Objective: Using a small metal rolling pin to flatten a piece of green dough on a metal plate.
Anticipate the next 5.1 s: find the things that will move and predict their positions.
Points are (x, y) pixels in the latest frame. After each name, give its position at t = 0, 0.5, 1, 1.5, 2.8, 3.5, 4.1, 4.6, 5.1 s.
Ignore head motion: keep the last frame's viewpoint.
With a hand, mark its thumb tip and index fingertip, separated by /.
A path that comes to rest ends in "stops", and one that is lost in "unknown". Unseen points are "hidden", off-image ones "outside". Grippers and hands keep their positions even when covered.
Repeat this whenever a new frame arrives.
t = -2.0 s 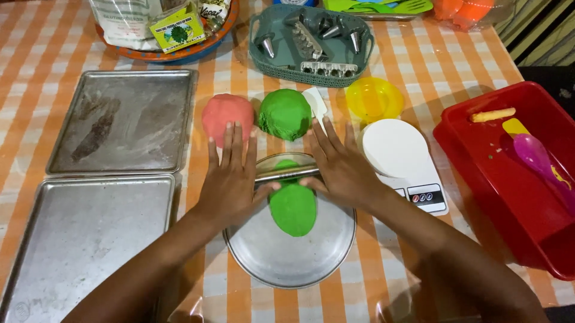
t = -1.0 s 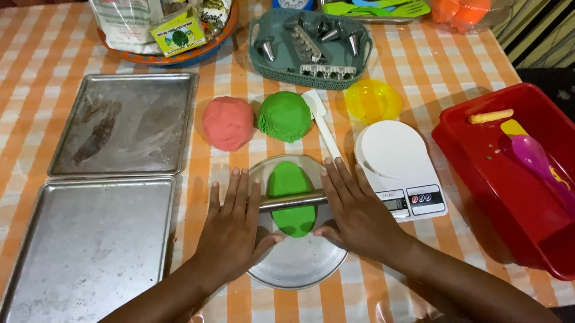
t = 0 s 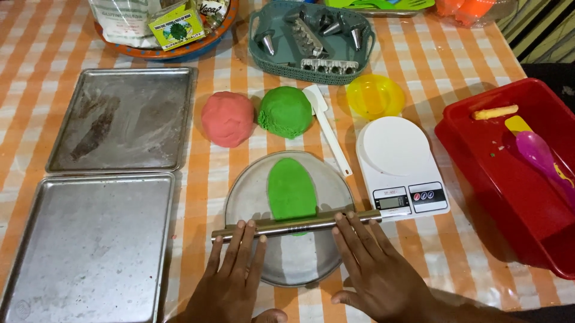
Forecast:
small metal rolling pin: (296, 225) (294, 204) (288, 184) (288, 175) (291, 191) (293, 197) (295, 213) (296, 223) (293, 206)
left hand: (286, 317)/(266, 241) (285, 254)/(261, 197) (276, 198)/(252, 153) (279, 197)/(256, 155) (285, 244)/(259, 187) (282, 233)/(256, 178) (286, 275)/(260, 211) (289, 309)/(265, 238) (285, 251)/(261, 197)
right hand: (327, 301)/(333, 232) (315, 248)/(325, 186) (301, 197)/(315, 148) (303, 194)/(314, 148) (315, 251)/(323, 183) (312, 230)/(320, 171) (324, 272)/(328, 205) (329, 292)/(334, 227) (316, 254)/(326, 190)

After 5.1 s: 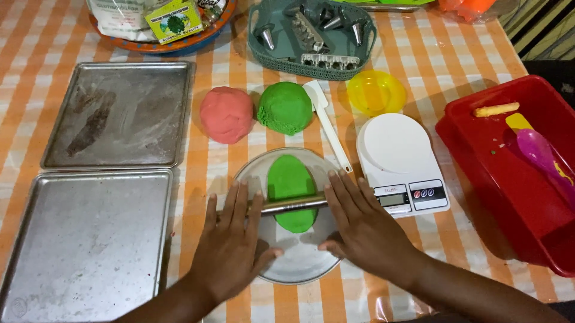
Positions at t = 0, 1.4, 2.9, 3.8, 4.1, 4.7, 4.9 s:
small metal rolling pin: (293, 204) (290, 187) (295, 225) (323, 160) (311, 172) (305, 188) (303, 195)
left hand: (285, 249)/(260, 195) (283, 217)/(257, 166) (239, 241)/(261, 223) (252, 215)/(262, 206) (268, 213)/(266, 197) (290, 238)/(259, 186) (290, 244)/(258, 185)
right hand: (316, 252)/(326, 188) (305, 219)/(314, 161) (347, 230)/(325, 213) (350, 204)/(350, 181) (343, 210)/(340, 180) (338, 214)/(325, 186) (337, 221)/(323, 194)

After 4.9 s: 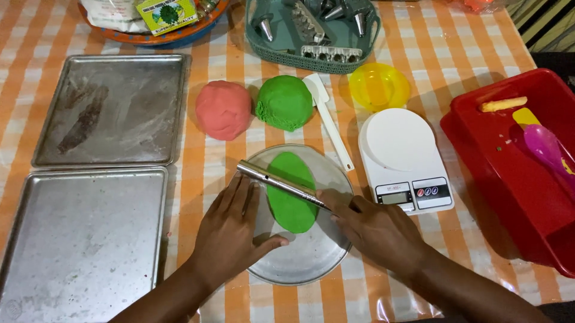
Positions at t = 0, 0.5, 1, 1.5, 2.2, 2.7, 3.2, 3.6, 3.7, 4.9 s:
small metal rolling pin: (303, 194) (299, 198) (295, 207) (294, 212) (299, 201) (299, 188) (301, 182) (290, 189) (290, 189) (289, 179)
left hand: (290, 245)/(256, 185) (287, 236)/(256, 216) (285, 236)/(252, 225) (285, 236)/(254, 222) (286, 235)/(252, 213) (249, 193)/(264, 170) (247, 165)/(260, 160) (229, 167)/(242, 160) (230, 168)/(243, 161) (280, 236)/(247, 182)
right hand: (338, 221)/(323, 194) (336, 229)/(321, 198) (340, 241)/(317, 209) (330, 243)/(314, 213) (327, 227)/(326, 194) (333, 204)/(330, 189) (337, 206)/(338, 184) (316, 211)/(312, 191) (315, 211)/(312, 191) (324, 207)/(318, 181)

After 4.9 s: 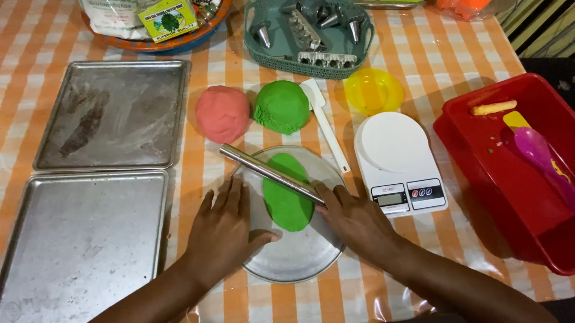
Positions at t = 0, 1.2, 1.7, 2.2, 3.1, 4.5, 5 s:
small metal rolling pin: (286, 181) (295, 173) (302, 164) (296, 171) (285, 197) (278, 216) (305, 166)
left hand: (278, 237)/(245, 184) (279, 238)/(245, 185) (279, 238)/(244, 184) (279, 237)/(244, 184) (277, 239)/(239, 191) (281, 261)/(234, 212) (282, 255)/(236, 207)
right hand: (320, 208)/(314, 182) (331, 203)/(324, 177) (336, 198)/(331, 173) (334, 206)/(328, 180) (324, 230)/(315, 200) (326, 244)/(314, 220) (349, 212)/(346, 180)

